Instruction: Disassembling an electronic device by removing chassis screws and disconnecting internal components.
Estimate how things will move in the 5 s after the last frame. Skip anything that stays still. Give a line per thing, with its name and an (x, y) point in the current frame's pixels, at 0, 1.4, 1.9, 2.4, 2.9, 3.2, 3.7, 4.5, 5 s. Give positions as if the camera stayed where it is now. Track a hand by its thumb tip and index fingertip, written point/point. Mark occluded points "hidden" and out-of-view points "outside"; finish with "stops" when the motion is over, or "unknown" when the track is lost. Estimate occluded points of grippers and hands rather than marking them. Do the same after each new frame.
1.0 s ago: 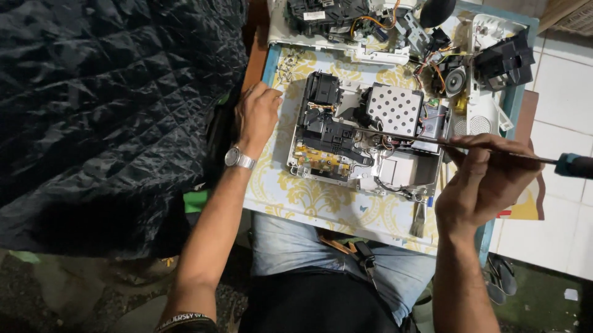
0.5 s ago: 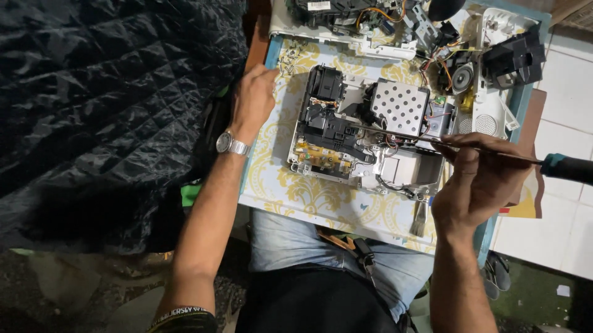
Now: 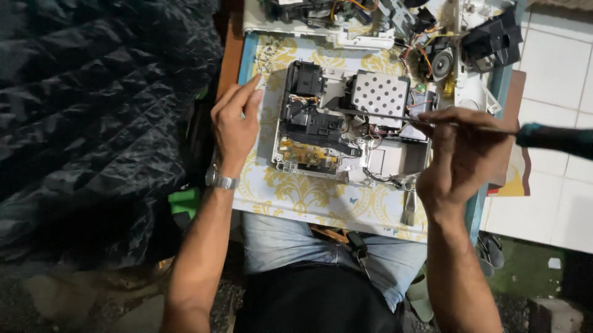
long screwdriver with teal and black handle: (491, 130) (358, 51) (358, 54) (355, 56) (348, 50) (354, 51) (351, 52) (346, 55) (375, 47)
left hand: (260, 93)/(258, 76) (318, 95)/(322, 97) (311, 96)/(317, 98) (318, 99)/(319, 98) (339, 87)/(330, 88) (342, 80)/(335, 80) (334, 94)/(333, 96) (341, 98)/(335, 80) (266, 75)/(278, 67)
right hand: (447, 124)/(465, 117) (344, 29)/outside (321, 37)/outside (343, 69)/(341, 33) (389, 38)/outside (401, 30)/outside (331, 79)/(352, 14) (319, 80)/(323, 61) (354, 66)/(353, 26)

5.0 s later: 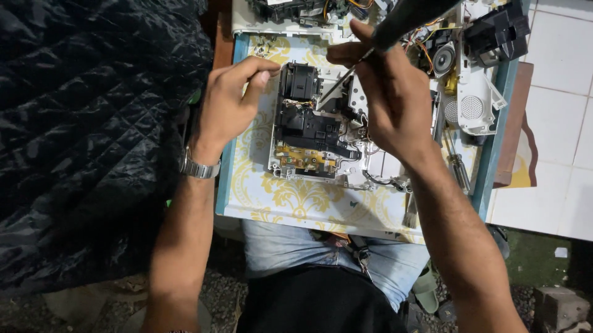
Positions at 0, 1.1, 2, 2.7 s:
long screwdriver with teal and black handle: (380, 44) (457, 58) (477, 33) (376, 11)
left hand: (266, 76)/(278, 66) (311, 125)/(311, 118) (223, 74)/(224, 62) (330, 74)/(333, 65)
right hand: (357, 65)/(356, 24) (408, 86)/(419, 26) (428, 57)/outside (360, 32)/(359, 8)

